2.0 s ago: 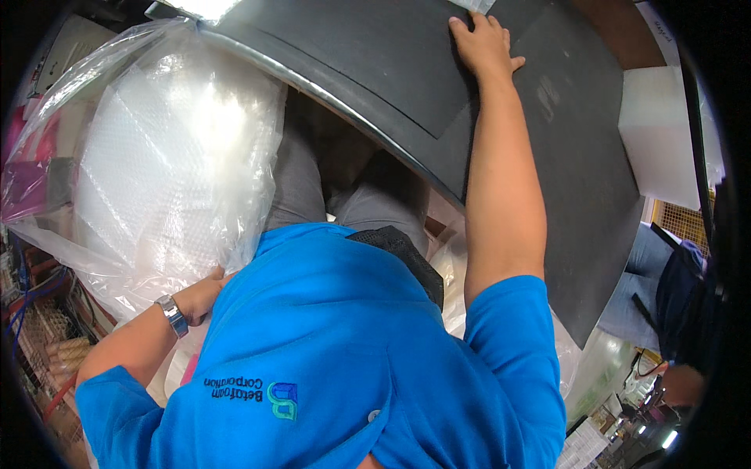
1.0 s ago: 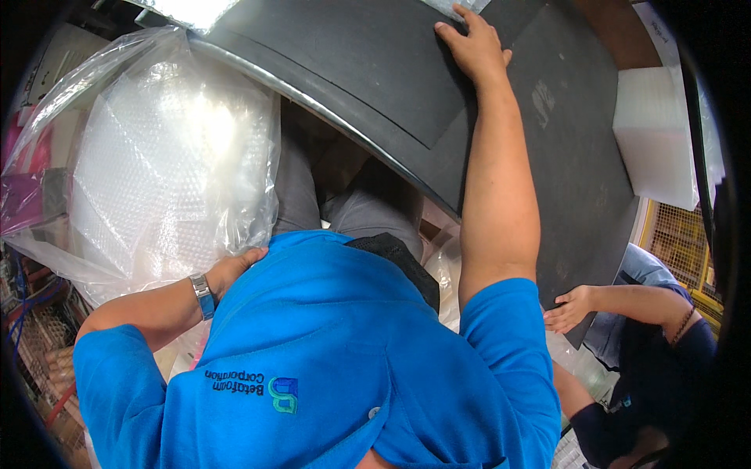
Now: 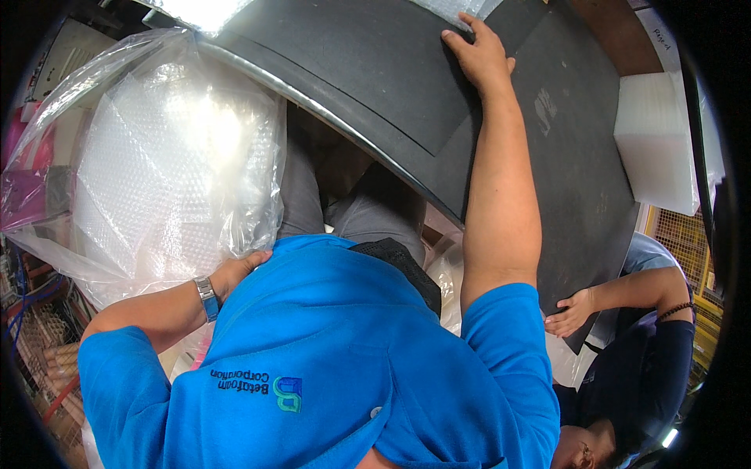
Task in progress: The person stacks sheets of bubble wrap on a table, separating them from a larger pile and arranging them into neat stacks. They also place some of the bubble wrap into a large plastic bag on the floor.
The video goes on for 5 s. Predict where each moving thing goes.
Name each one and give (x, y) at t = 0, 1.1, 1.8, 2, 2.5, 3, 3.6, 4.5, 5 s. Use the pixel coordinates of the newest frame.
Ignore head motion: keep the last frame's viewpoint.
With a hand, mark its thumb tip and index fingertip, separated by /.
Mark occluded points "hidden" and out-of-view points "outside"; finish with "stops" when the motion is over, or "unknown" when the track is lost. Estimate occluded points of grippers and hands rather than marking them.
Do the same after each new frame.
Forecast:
left hand: (268, 251)/(276, 266) (269, 250)/(275, 268) (267, 251)/(276, 264) (268, 250)/(275, 262) (267, 253)/(275, 260) (269, 252)/(275, 259) (268, 251)/(274, 263) (267, 252)/(275, 265) (256, 259)/(222, 229)

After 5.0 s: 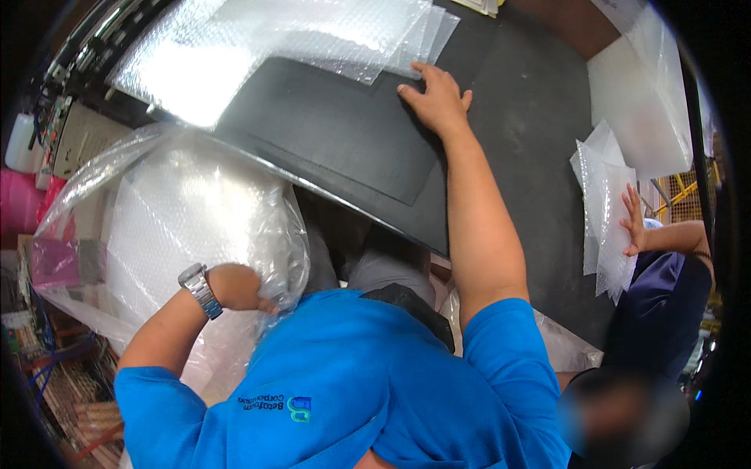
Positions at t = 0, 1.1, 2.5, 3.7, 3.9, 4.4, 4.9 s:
stack of bubble wrap sheets: (352, 33) (352, 33) (376, 59) (491, 83) (491, 98) (459, 71) (490, 100)
left hand: (277, 317)/(245, 294) (305, 71)/(298, 58) (333, 22)/(305, 20) (347, 35)/(356, 21) (366, 70)/(356, 37) (349, 86)/(326, 78) (376, 132)/(350, 7)
right hand: (402, 92)/(417, 66) (415, 63)/(426, 47) (416, 65)/(433, 42) (540, 187)/(602, 136) (534, 205)/(587, 156) (505, 204)/(537, 161) (584, 205)/(613, 129)

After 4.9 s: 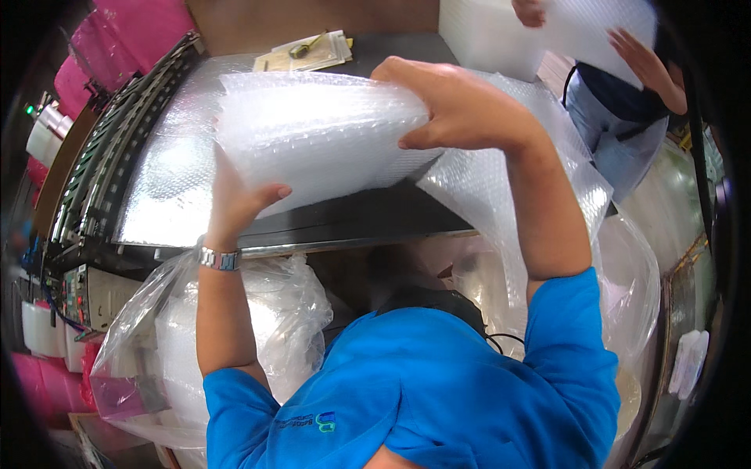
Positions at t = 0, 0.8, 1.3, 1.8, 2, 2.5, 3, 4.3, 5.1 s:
stack of bubble wrap sheets: (323, 135) (244, 134) (234, 158) (237, 160) (229, 160) (217, 151) (178, 174) (295, 204) (306, 207)
left hand: (289, 191)/(244, 134) (249, 191)/(206, 188) (244, 219)/(196, 220) (248, 221)/(201, 222) (224, 216)/(192, 216) (192, 219)/(213, 198) (178, 226)/(179, 214) (283, 262)/(237, 246) (269, 262)/(239, 244)
right hand: (408, 137)/(382, 87) (373, 104)/(383, 78) (345, 202)/(347, 174) (348, 200)/(348, 176) (346, 200)/(347, 177) (349, 198)/(349, 176) (349, 198)/(349, 178) (330, 158)/(328, 156) (345, 181)/(338, 180)

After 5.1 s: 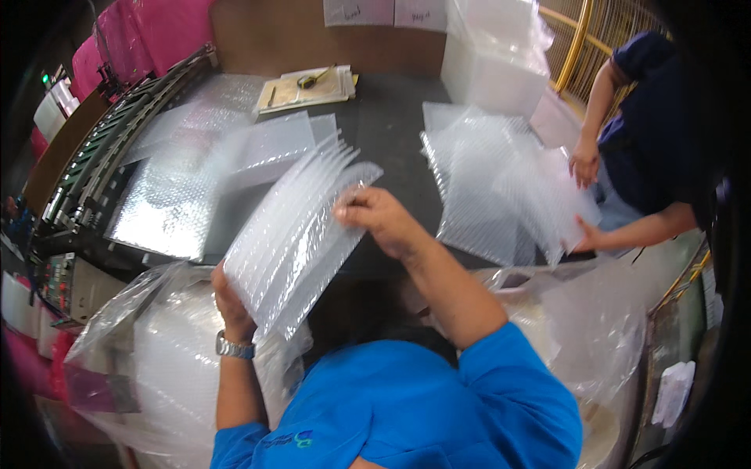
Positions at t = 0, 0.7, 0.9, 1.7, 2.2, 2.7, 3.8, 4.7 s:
stack of bubble wrap sheets: (299, 234) (390, 320) (440, 328) (522, 362) (530, 331) (524, 334) stops
left hand: (257, 282)/(230, 262) (350, 341)/(363, 305) (405, 354)/(420, 304) (379, 323)/(372, 276) (310, 289)/(297, 250) (235, 234)/(222, 211) (247, 248)/(246, 243) (247, 241)/(247, 238)
right hand: (339, 215)/(332, 213) (471, 362)/(457, 275) (513, 337)/(504, 284) (553, 356)/(556, 343) (492, 345)/(501, 320) (454, 331)/(466, 321) (382, 270)/(381, 243) (380, 248)/(390, 226)

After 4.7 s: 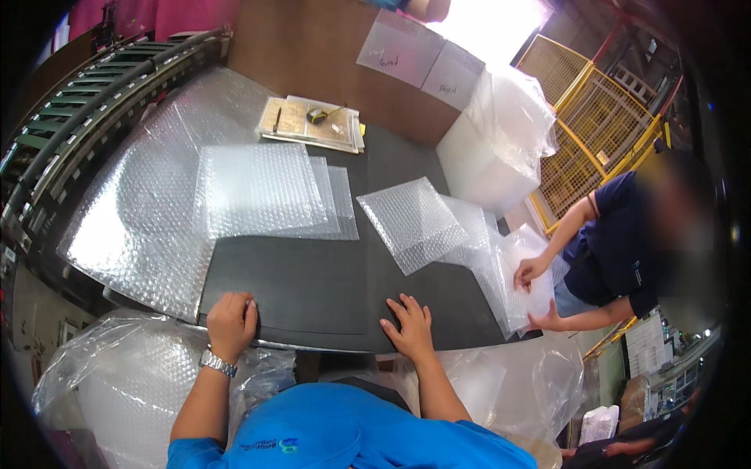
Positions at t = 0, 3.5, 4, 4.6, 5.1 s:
right hand: (383, 323)/(391, 301) (610, 353)/(639, 311) (628, 365)/(655, 325) (650, 398)/(675, 362) outside

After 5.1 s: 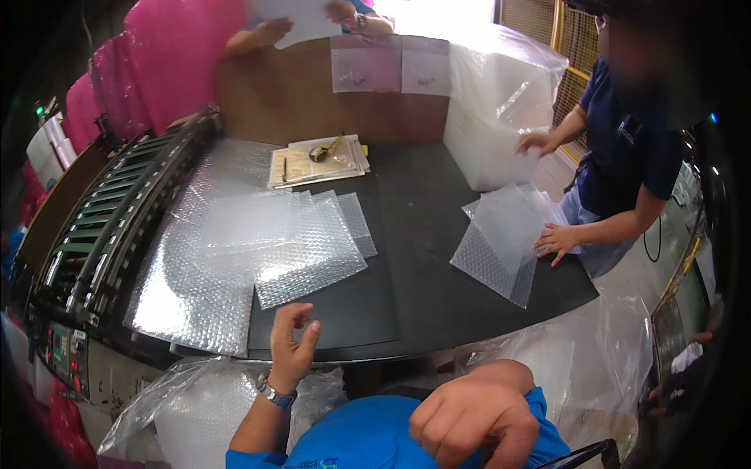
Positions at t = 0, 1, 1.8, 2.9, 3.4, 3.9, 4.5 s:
stack of bubble wrap sheets: (287, 243) (287, 243) (287, 243) (337, 250) (346, 225) (358, 241) (375, 271)
left hand: (315, 324)/(308, 307) (328, 336)/(327, 327) (322, 332)/(321, 324) (285, 247)/(252, 233) (298, 279)/(285, 249) (315, 288)/(307, 268) (348, 299)/(307, 244)
right hand: outside (349, 212)/(359, 217) (356, 220)/(366, 218) (384, 252)/(385, 230) (406, 279)/(418, 223) (406, 281)/(410, 240) (414, 269)/(397, 231)

